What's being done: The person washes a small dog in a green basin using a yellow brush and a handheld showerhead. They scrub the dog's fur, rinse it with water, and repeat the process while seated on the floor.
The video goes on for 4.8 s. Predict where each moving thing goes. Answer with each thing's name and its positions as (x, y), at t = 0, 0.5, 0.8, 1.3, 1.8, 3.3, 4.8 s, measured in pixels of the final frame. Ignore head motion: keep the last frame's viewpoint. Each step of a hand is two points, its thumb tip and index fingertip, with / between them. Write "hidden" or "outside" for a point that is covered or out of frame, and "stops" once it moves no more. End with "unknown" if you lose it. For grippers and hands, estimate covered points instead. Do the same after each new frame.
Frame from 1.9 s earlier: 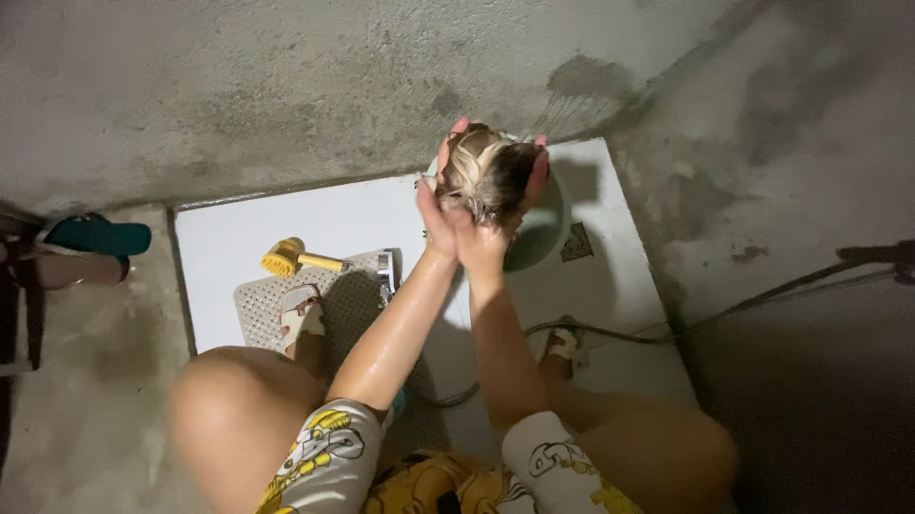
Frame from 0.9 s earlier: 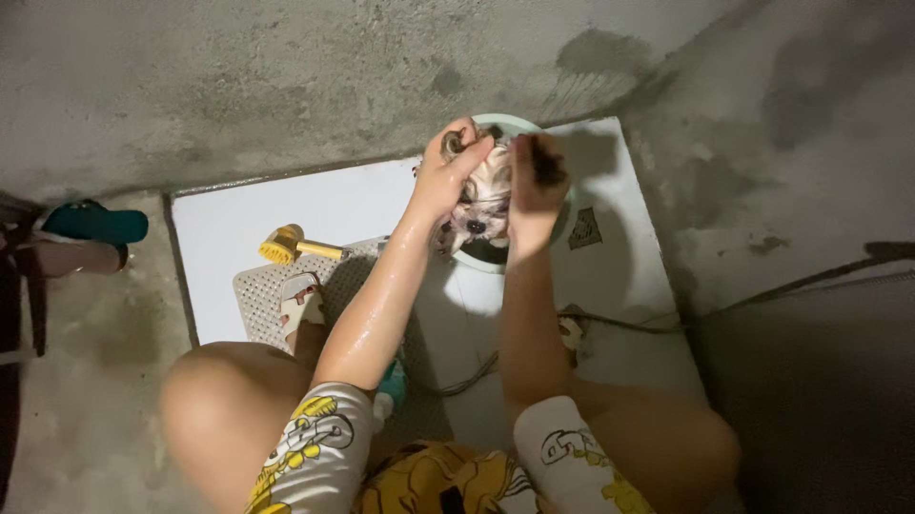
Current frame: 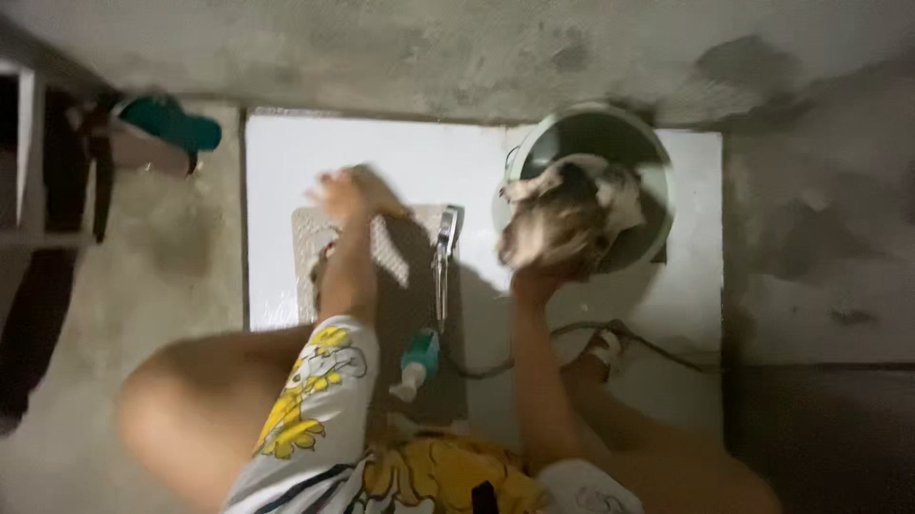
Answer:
yellow soap-dispensing brush: (369, 197) (340, 178) (312, 147) (518, 193) (574, 133) (562, 208) (565, 233)
small wet brown and white dog: (569, 214) (527, 221) stops
left hand: (371, 196)/(345, 173) (348, 189)/(328, 189) (338, 177)/(291, 125) (522, 226)/(503, 116) (498, 223)/(447, 95) (560, 247)/(574, 118) (567, 267)/(566, 201)
right hand: (548, 233)/(568, 225) (397, 246)/(396, 222) (362, 195)/(396, 142) (526, 219)/(574, 146) (590, 139)/(634, 63) (608, 209)/(614, 133) (570, 196)/(584, 233)

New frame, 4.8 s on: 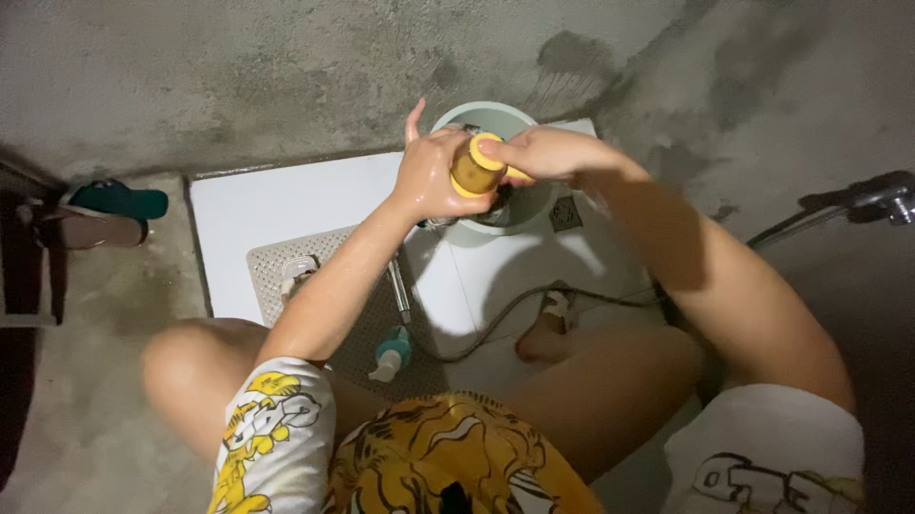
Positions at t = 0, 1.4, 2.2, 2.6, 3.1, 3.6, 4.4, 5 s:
yellow soap-dispensing brush: (482, 163) (490, 152) (489, 129) (486, 134) (475, 133) (470, 139) (483, 147) (480, 151)
left hand: (493, 197)/(480, 150) (494, 188)/(486, 144) (389, 77)/(448, 85) (474, 135)/(472, 131) (488, 158)/(486, 124) (479, 161)/(479, 132) (490, 181)/(489, 124) (491, 183)/(491, 138)
right hand: (483, 146)/(505, 186) (496, 131)/(499, 169) (511, 127)/(517, 74) (488, 180)/(511, 87) (504, 143)/(489, 104) (504, 135)/(483, 103) (513, 156)/(497, 124) (499, 154)/(494, 127)

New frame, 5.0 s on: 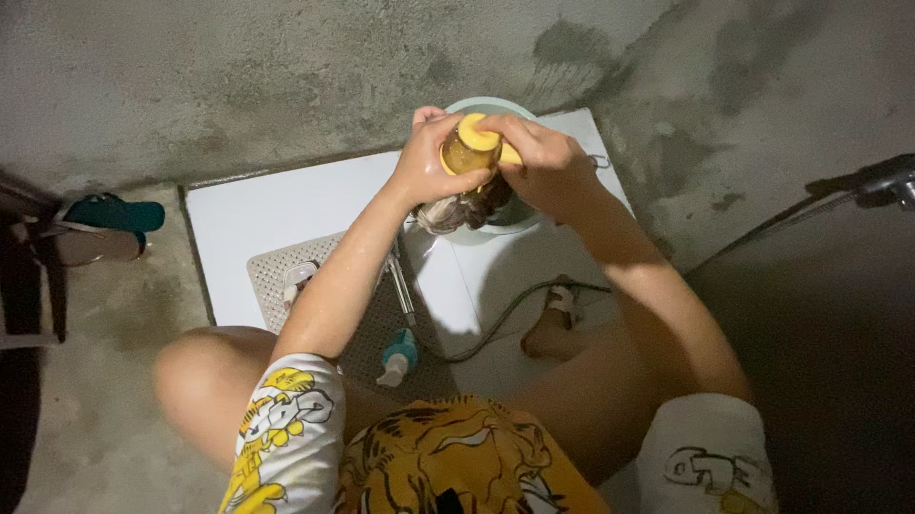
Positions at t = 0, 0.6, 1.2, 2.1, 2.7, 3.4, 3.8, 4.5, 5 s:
yellow soap-dispensing brush: (472, 147) (466, 154) (447, 148) (449, 139) (448, 142) (444, 149) (447, 148) (452, 143) (443, 152)
left hand: (485, 179)/(482, 133) (477, 184)/(470, 142) (458, 179)/(453, 133) (441, 126)/(432, 98) (438, 117)/(437, 106) (436, 124)/(435, 117) (433, 126)/(435, 118) (413, 130)/(429, 124) (459, 184)/(454, 131)
right hand: (491, 150)/(484, 123) (491, 166)/(474, 139) (474, 151)/(452, 131) (468, 114)/(477, 110) (473, 157)/(467, 124) (470, 162)/(462, 135) (472, 157)/(470, 132) (478, 172)/(482, 108) (470, 171)/(448, 132)

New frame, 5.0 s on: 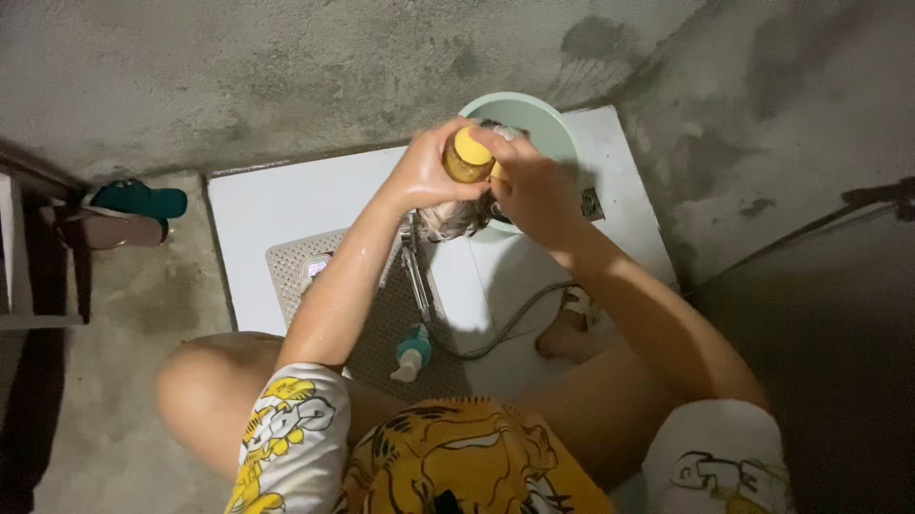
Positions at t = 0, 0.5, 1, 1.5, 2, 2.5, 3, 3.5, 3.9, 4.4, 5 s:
yellow soap-dispensing brush: (470, 154) (470, 155) (479, 158) (557, 149) (543, 191) (536, 200) (538, 210) (556, 216) (553, 217) (552, 208) (567, 206)
small wet brown and white dog: (460, 211) (460, 211) (460, 211) (493, 174) (522, 163) (508, 172) (508, 177) (509, 170) (498, 167) (536, 208) (536, 208)
left hand: (484, 188)/(482, 132) (487, 185)/(483, 141) (491, 192)/(493, 146) (469, 220)/(481, 205) (476, 201)/(452, 168) (472, 212)/(445, 168) (473, 214)/(474, 222) (488, 241)/(486, 229) (449, 180)/(457, 173) (583, 258)/(591, 250) (591, 338)/(599, 332)
right hand: (496, 174)/(476, 134) (498, 176)/(480, 142) (503, 175)/(503, 164) (572, 172)/(595, 128) (554, 213)/(568, 187) (551, 226)/(567, 174) (556, 237)/(574, 186) (570, 243)/(586, 195) (567, 242)/(582, 192) (562, 235)/(574, 191) (601, 205)/(570, 212)

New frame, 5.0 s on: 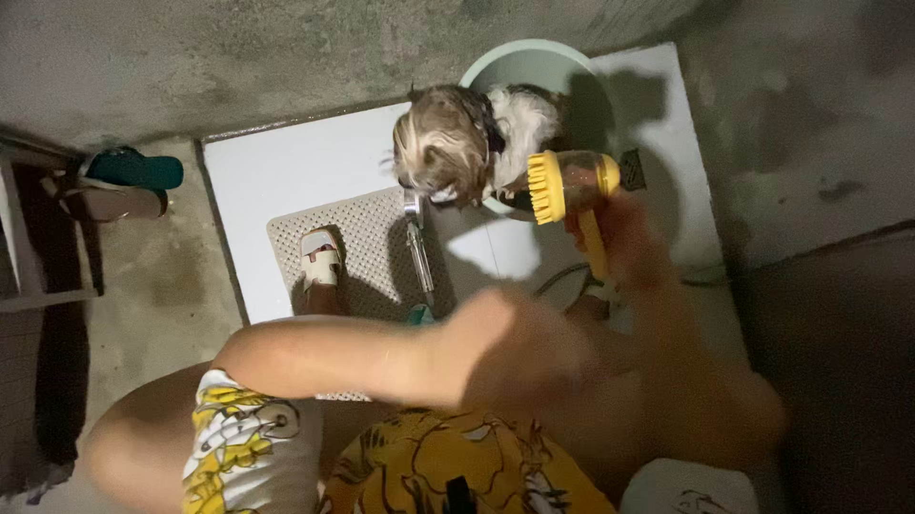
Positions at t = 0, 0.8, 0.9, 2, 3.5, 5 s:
yellow soap-dispensing brush: (573, 187) (484, 169) (483, 173) (484, 210) (408, 120) (473, 130)
left hand: (565, 386)/(578, 376) (494, 207)/(486, 133) (495, 209)/(483, 143) (492, 240)/(483, 171) (430, 157)/(406, 88) (494, 173)/(482, 105)
right hand: (613, 190)/(578, 192) (495, 169)/(483, 136) (491, 169)/(485, 143) (480, 197)/(483, 180) (407, 87)/(422, 107) (471, 102)/(478, 133)

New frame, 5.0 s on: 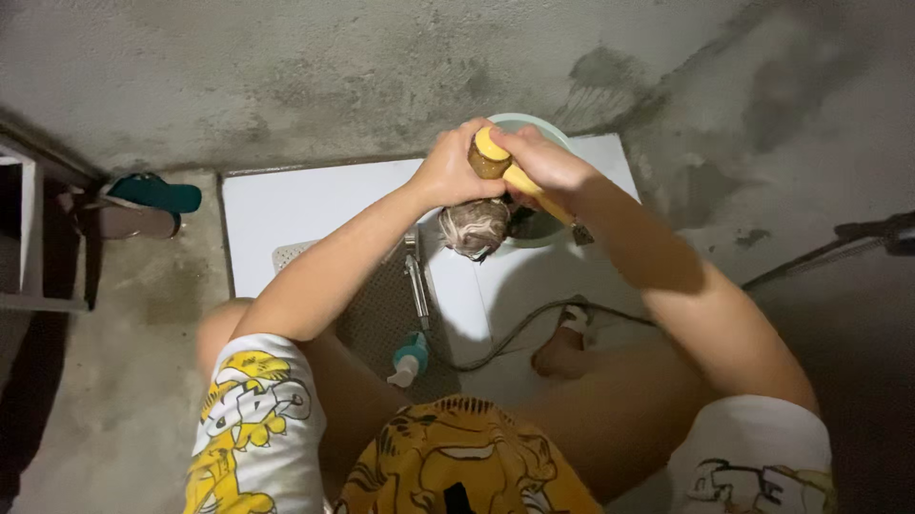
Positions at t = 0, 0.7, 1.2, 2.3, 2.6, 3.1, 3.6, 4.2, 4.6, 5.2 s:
yellow soap-dispensing brush: (493, 156) (541, 230) (461, 303) (473, 297) stops
small wet brown and white dog: (482, 217) (518, 196) (527, 194) (515, 176) (505, 172) (506, 173) (501, 171) (508, 174) (513, 172) (520, 184)
left hand: (508, 187)/(500, 139) (486, 229)/(490, 182) (472, 187)/(467, 195) (455, 183)/(492, 207) (447, 202)/(477, 201) (455, 200)/(486, 211) (455, 201)/(488, 211) (447, 198)/(482, 211) (442, 195)/(461, 185) (486, 192)/(467, 193)
right hand: (496, 133)/(497, 158) (571, 223)/(576, 206) (458, 302)/(466, 279) (483, 203)/(474, 192) (460, 241)/(459, 212) (459, 224)/(457, 211) (459, 223)/(446, 213) (466, 213)/(455, 203) (479, 235)/(501, 205) (497, 180)/(498, 186)

